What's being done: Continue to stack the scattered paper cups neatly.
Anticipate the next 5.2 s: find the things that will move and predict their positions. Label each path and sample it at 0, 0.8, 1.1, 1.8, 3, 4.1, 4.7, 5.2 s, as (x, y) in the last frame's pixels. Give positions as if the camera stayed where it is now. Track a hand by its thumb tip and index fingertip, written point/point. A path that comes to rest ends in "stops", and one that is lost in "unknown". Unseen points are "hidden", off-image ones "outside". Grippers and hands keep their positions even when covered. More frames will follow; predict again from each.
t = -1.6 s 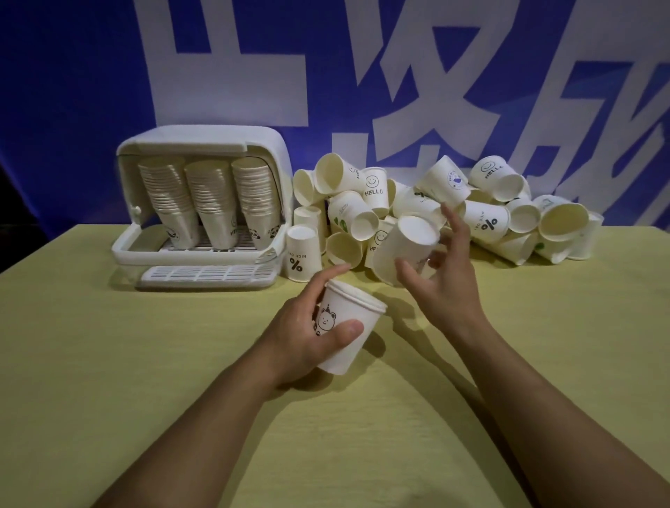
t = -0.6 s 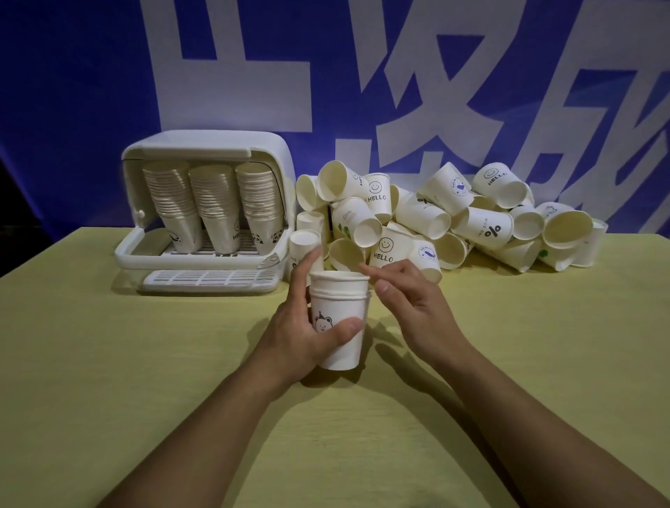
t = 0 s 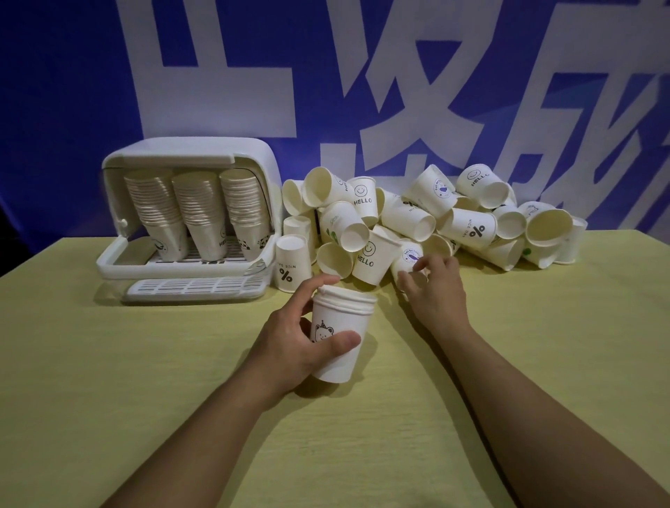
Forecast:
stack of paper cups with bear print: (340, 334) (338, 343) (339, 343) (312, 310) (318, 315) (333, 329) (337, 336) (292, 286)
paper cup with blue logo: (408, 262) (360, 266) (357, 274) hidden hidden hidden hidden hidden
paper cup with HELLO smiley: (376, 256) hidden hidden (360, 309) hidden hidden hidden hidden
paper cup with green leaf print: (344, 225) (344, 225) (344, 225) (344, 225) (344, 225) (382, 290) (338, 273) hidden
left hand: (360, 341)/(340, 278) (362, 346)/(332, 259) (364, 349)/(335, 260) (332, 308)/(301, 256) (345, 319)/(304, 257) (350, 334)/(329, 273) (364, 343)/(307, 247) (321, 290)/(274, 227)
right hand: (401, 272)/(415, 268) (372, 297)/(384, 233) (371, 296)/(373, 238) (366, 327)/(351, 275) (365, 290)/(358, 260) (371, 291)/(379, 256) (361, 275)/(356, 244) (349, 246)/(347, 209)

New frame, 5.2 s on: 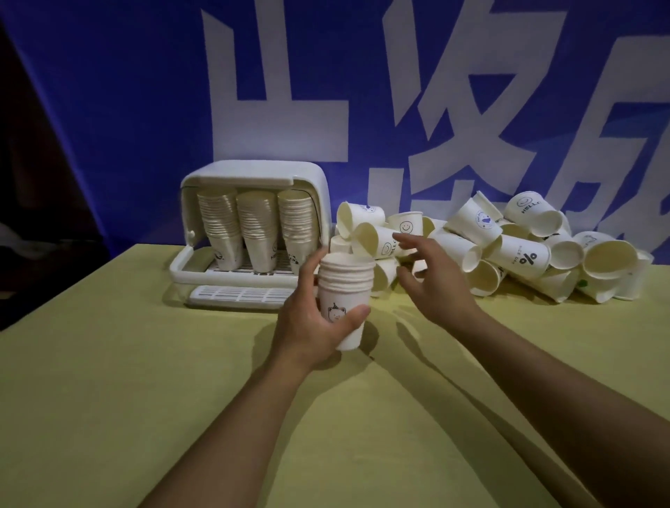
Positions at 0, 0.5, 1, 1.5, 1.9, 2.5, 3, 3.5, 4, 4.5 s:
stack of paper cups with bear print: (343, 302) (346, 309) (366, 325) (393, 317) (500, 310) (538, 322) (549, 328) (563, 337) (546, 335) (556, 346)
paper cup with HELLO smiley: (377, 242) (371, 235) (380, 260) hidden hidden hidden hidden hidden hidden hidden
paper cup with cartoon animal print: (605, 255) (605, 255) (605, 255) (605, 255) (605, 255) (599, 248) (619, 251) (579, 287) hidden hidden
paper cup with percent sign: (519, 256) (519, 256) (519, 256) (519, 256) (519, 256) (519, 256) (519, 256) (519, 256) (519, 256) (632, 385)
left hand: (370, 307)/(330, 245) (372, 319)/(330, 257) (391, 339)/(334, 253) (420, 325)/(376, 257) (533, 309)/(470, 256) (568, 340)/(511, 272) (583, 353)/(530, 276) (587, 368)/(542, 278) (584, 359)/(527, 276) (591, 374)/(538, 282)
right hand: (397, 266)/(397, 232) (377, 256)/(366, 217) (382, 267)/(403, 227) (433, 284)/(434, 261) (570, 273)/(588, 250) (583, 243)/(606, 234) (635, 252)/outside (568, 280)/(553, 261) (610, 307)/(582, 292) (641, 405)/(619, 335)

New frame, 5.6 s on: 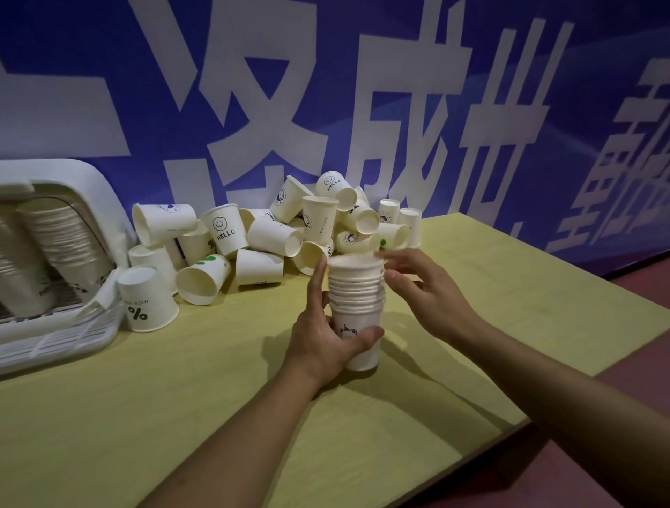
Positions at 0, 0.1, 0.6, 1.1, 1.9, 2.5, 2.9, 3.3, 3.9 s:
stack of paper cups with bear print: (356, 318) (356, 315) (377, 268) (380, 272) (385, 281) (372, 269) (371, 267) (373, 253) (375, 260)
paper cup with percent sign: (409, 227) (409, 227) (409, 227) (417, 223) (388, 213) hidden hidden hidden hidden
paper cup with green leaf print: (392, 238) (392, 238) (392, 238) (392, 238) (392, 238) (392, 238) (391, 236) (413, 222) (411, 233)
left hand: (385, 333)/(325, 253) (384, 330)/(327, 253) (404, 274)/(356, 223) (396, 273)/(359, 227) (401, 279)/(363, 225) (390, 265)/(351, 226) (388, 264)/(346, 221) (390, 271)/(343, 220) (386, 281)/(353, 224)
right hand: (383, 269)/(375, 251) (389, 273)/(376, 264) (418, 229)/(417, 211) (414, 217)/(417, 214) (394, 225)/(402, 205) (398, 239)/(401, 218) (382, 248)/(397, 225) (418, 221)/(436, 201) (419, 225)/(424, 199)

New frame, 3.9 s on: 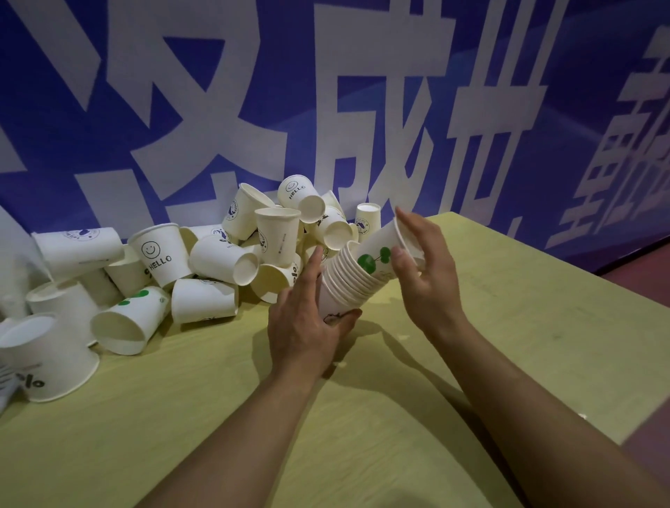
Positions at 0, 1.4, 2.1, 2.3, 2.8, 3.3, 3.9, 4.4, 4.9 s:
stack of paper cups with bear print: (343, 288) (321, 293) (351, 321) (350, 321) (339, 313) (324, 301) (341, 314) (354, 327) (365, 331)
paper cup with blue logo: (367, 220) (372, 224) (358, 236) (347, 235) (338, 257) hidden hidden hidden hidden
white paper cup with dark print: (333, 230) (333, 230) (333, 230) (333, 230) (333, 230) (333, 228) (367, 211) (376, 241) (374, 243)
left hand: (360, 312)/(311, 245) (342, 290)/(280, 239) (361, 315)/(335, 258) (359, 314)/(335, 257) (353, 306)/(307, 244) (335, 294)/(290, 246) (353, 307)/(321, 249) (369, 319)/(344, 257) (378, 327)/(351, 256)
right hand: (394, 243)/(399, 208) (372, 220)/(379, 215) (385, 235)/(381, 227) (371, 241)/(373, 234) (362, 253)/(349, 247) (327, 252)/(340, 218) (373, 228)/(399, 205) (393, 242)/(400, 239) (391, 249)/(394, 216)

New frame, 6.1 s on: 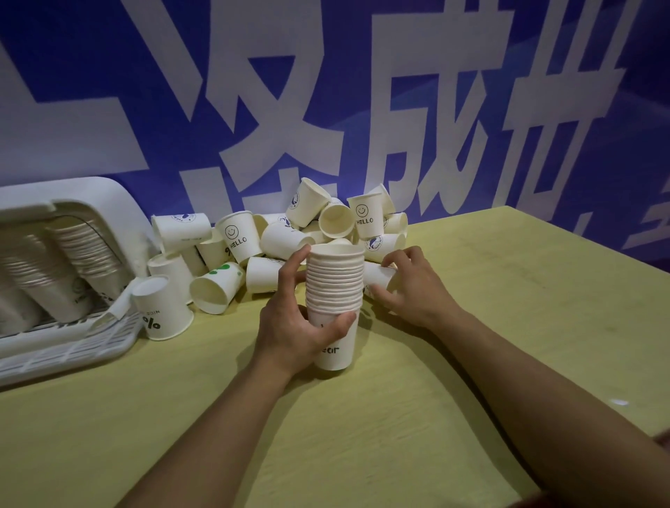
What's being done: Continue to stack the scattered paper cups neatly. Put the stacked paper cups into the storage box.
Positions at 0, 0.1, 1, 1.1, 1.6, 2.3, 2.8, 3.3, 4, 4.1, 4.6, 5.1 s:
stack of paper cups with bear print: (335, 306) (334, 306) (366, 340) (362, 347) (217, 365) outside outside outside outside outside outside outside
paper cup with blue logo: (379, 280) (379, 286) (378, 233) (376, 234) (205, 237) hidden hidden hidden hidden hidden hidden hidden
left hand: (357, 319)/(308, 244) (357, 319)/(308, 243) (386, 342)/(363, 252) (382, 349)/(356, 254) (242, 365)/(183, 255) outside outside outside outside outside outside (86, 287)/(49, 266)
right hand: (370, 286)/(384, 262) (366, 282)/(382, 267) (381, 234)/(396, 195) (373, 227)/(396, 193) (229, 228)/(239, 201) outside (72, 371)/(71, 362) (65, 384)/(47, 388) (68, 385)/(45, 391) (68, 385)/(45, 391) (72, 383)/(48, 388) (187, 290)/(169, 287)

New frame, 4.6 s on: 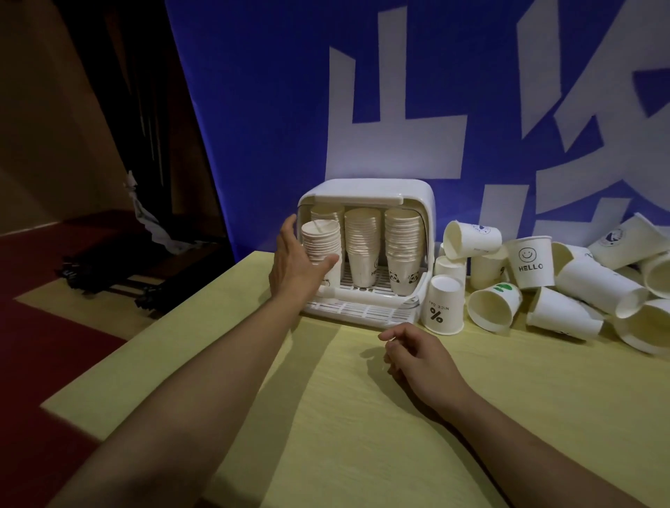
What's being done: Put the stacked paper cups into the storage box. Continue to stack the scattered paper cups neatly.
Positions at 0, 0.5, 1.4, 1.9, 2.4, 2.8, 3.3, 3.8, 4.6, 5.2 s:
paper cup with percent sign: (444, 305) (444, 305) (450, 304) (477, 320) (455, 365) (447, 357) (452, 370) (473, 400) (460, 396) (446, 375)
paper cup with green leaf print: (494, 307) (494, 307) (494, 307) (494, 307) (494, 307) (497, 311) (495, 307) (504, 307) (487, 324) (449, 339)
left hand: (336, 256)/(291, 217) (452, 278)/(429, 252) (471, 376)/(477, 348) (454, 330)/(422, 296) (488, 362)/(437, 299) (479, 373)/(425, 289) (493, 389)/(439, 297) (514, 414)/(475, 318) (506, 398)/(460, 312) (488, 370)/(449, 333)
right hand: (392, 343)/(380, 339) (519, 307)/(502, 298) (452, 308)/(461, 306) (490, 341)/(518, 302) (471, 355)/(474, 318) (486, 314)/(491, 290) (480, 311)/(507, 282) (503, 322)/(534, 291) (496, 330)/(524, 287) (505, 323)/(498, 306)

